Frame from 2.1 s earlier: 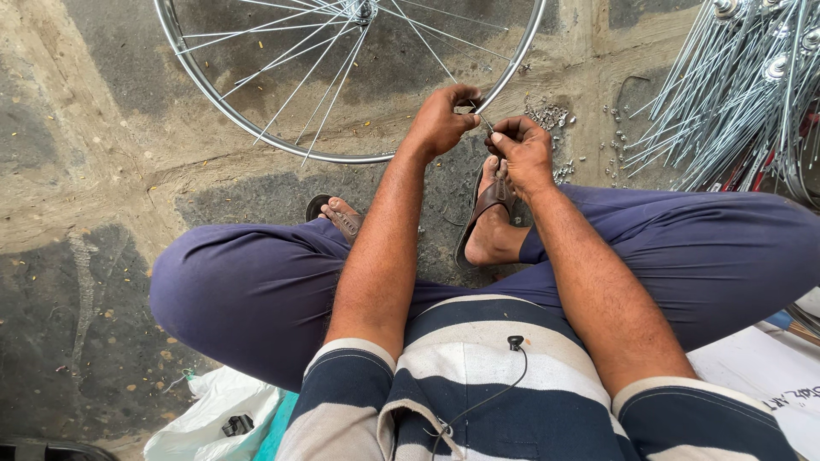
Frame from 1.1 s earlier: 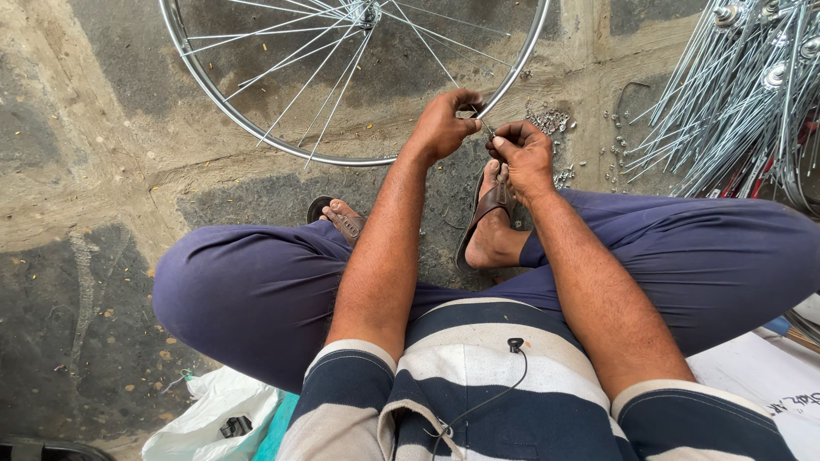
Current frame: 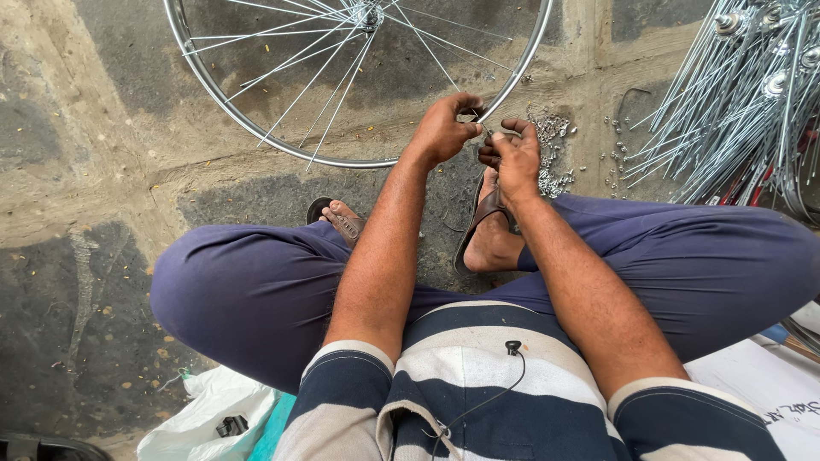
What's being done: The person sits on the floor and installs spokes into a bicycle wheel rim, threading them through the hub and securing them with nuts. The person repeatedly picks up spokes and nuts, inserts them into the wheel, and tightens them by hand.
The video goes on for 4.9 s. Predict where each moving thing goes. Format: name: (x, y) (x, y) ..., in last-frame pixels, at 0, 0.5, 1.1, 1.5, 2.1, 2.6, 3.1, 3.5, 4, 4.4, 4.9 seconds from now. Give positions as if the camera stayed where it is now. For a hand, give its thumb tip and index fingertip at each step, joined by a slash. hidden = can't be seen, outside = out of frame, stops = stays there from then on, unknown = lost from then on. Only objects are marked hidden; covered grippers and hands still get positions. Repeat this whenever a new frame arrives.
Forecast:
bicycle wheel with hub and spokes: (366, 15) (362, 19) (361, 21) (364, 22) (364, 8) (367, 15) (368, 16) (369, 14) (372, 5) (374, 48) (365, 50)
left hand: (480, 128)/(477, 102) (478, 129)/(475, 103) (477, 131)/(474, 104) (478, 131)/(474, 105) (474, 134)/(462, 119) (311, 83)/(317, 69) (415, 108)/(403, 115) (358, 49)/(363, 56) (336, 25)/(343, 16) (335, 62)/(336, 49) (301, 56)/(299, 49)
right hand: (496, 134)/(503, 122) (494, 135)/(500, 126) (497, 134)/(495, 130) (497, 136)/(496, 130) (485, 122)/(499, 105) (495, 127)/(509, 104) (490, 116)/(506, 112) (467, 137)/(525, 111) (470, 147)/(521, 125) (474, 138)/(527, 111) (464, 152)/(517, 107)

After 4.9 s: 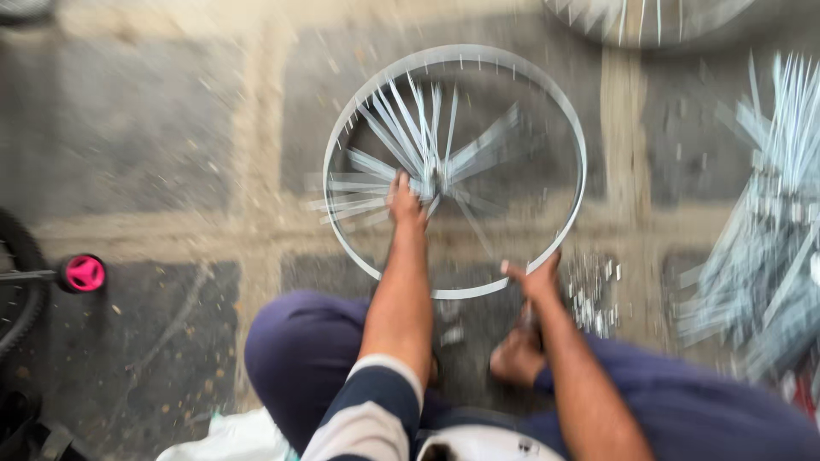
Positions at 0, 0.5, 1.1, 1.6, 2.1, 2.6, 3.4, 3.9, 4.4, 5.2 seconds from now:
bicycle wheel with hub and spokes: (446, 177) (458, 181) (463, 176) (460, 162) (454, 173) stops
small metal spoke nut: hidden hidden hidden hidden hidden (622, 230) (540, 270) stops
left hand: (402, 171)/(402, 166) (459, 259)/(449, 265) (517, 269)/(506, 275) (525, 254)/(522, 261) (523, 255)/(520, 262) (523, 252)/(520, 260) (528, 249)/(522, 256) stops
right hand: (505, 265)/(555, 242) (508, 270)/(547, 244) (538, 265)/(582, 236) (644, 270)/(653, 271) (655, 278)/(657, 279) (632, 226)/(641, 226) (544, 270)/(545, 265) (543, 267)/(544, 263) (550, 259)/(545, 265) (548, 263)/(541, 270)

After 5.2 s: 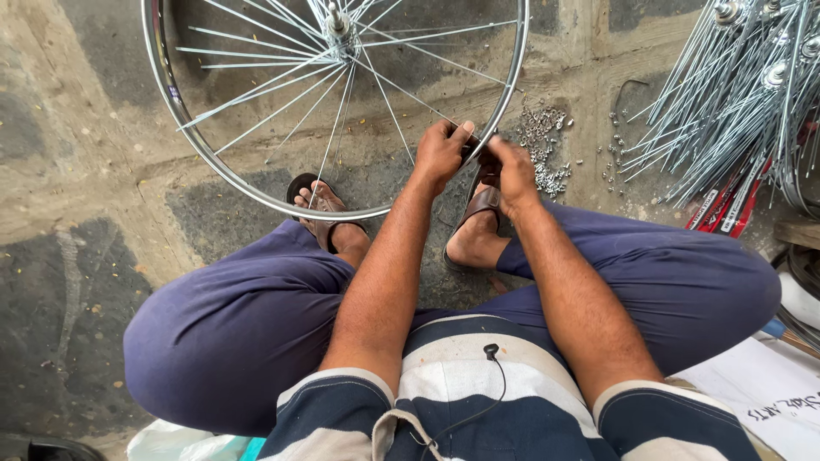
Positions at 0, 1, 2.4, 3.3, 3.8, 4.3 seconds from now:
bicycle wheel with hub and spokes: (338, 33) (336, 32) (329, 31) (346, 61) (344, 50) (339, 37)
left hand: (470, 123)/(466, 137) (472, 129)/(468, 139) (472, 133)/(468, 140) (459, 156)/(449, 155) (457, 153)/(447, 153) (463, 150)/(455, 152)
right hand: (496, 139)/(489, 148) (495, 141)/(489, 147) (487, 149)/(486, 143) (498, 130)/(501, 119) (498, 128)/(503, 114) (504, 118)/(509, 105)

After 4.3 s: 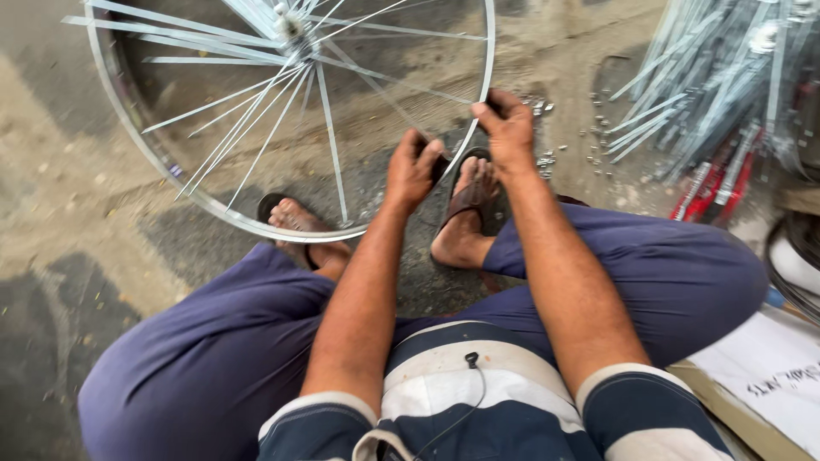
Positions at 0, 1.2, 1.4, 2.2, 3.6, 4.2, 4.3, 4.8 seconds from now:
bicycle wheel with hub and spokes: (295, 38) (287, 41) (285, 38) (283, 58) (284, 53) (283, 44) stops
small metal spoke nut: hidden hidden hidden (460, 153) (455, 143) stops
left hand: (438, 143)/(430, 146) (437, 135)/(434, 138) (437, 135)/(433, 137) (437, 127)/(434, 135) stops
right hand: (475, 106)/(480, 92) (576, 147)/(583, 150) (581, 141)/(587, 146) (467, 151)/(467, 144) (466, 137)/(455, 152) (465, 136)/(458, 149) (466, 136)/(458, 153) (459, 139)/(456, 148)

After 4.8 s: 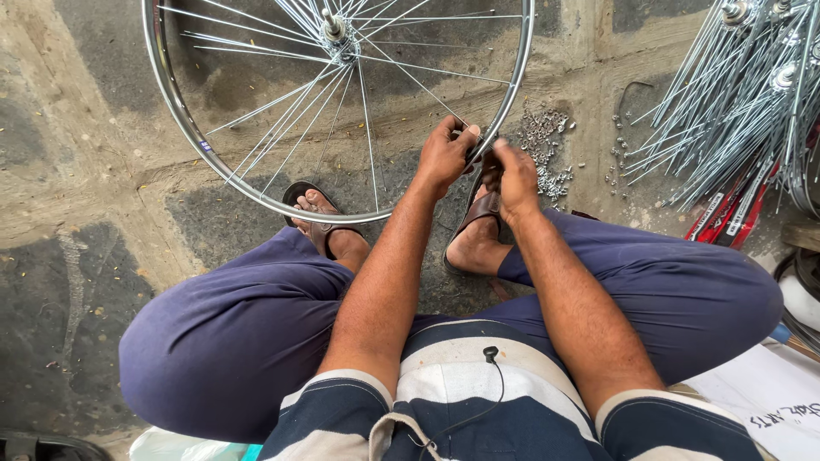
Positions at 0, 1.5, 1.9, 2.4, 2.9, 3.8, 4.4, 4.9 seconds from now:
bicycle wheel with hub and spokes: (338, 37) (342, 48) (341, 48) (339, 50) (332, 47) (354, 57) (347, 52) (351, 62)
left hand: (475, 127)/(470, 135) (427, 119)/(397, 104) (396, 112)/(377, 102) (398, 104)/(379, 109) (445, 55)/(401, 32) (313, 112)/(314, 98) (326, 115)/(317, 94) (382, 134)/(370, 129)
right hand: (495, 145)/(490, 153) (482, 141)/(489, 138) (484, 140)/(495, 140) (480, 144)/(496, 142) (463, 165)/(484, 153) (492, 139)/(502, 125) (498, 139)/(511, 124) (493, 132)/(502, 129)

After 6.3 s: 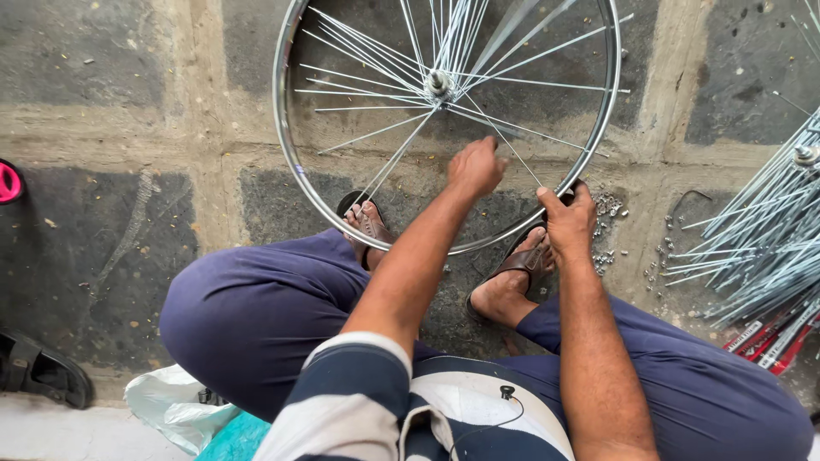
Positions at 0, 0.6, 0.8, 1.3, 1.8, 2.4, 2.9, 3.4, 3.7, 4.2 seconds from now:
left hand: (505, 156)/(493, 141) (423, 128)/(419, 132) (418, 128)/(416, 131) (453, 140)/(444, 150) (410, 93)/(415, 89) (467, 177)/(463, 184) (508, 207)/(502, 207) (526, 195)/(525, 200) stops
right hand: (542, 190)/(555, 188) (541, 195)/(562, 192) (540, 194)/(561, 190) (533, 197)/(560, 193) (521, 205)/(562, 194) (528, 200)/(560, 194) (544, 190)/(560, 181) (653, 207)/(659, 212) (654, 215)/(659, 216) (647, 169)/(655, 172)

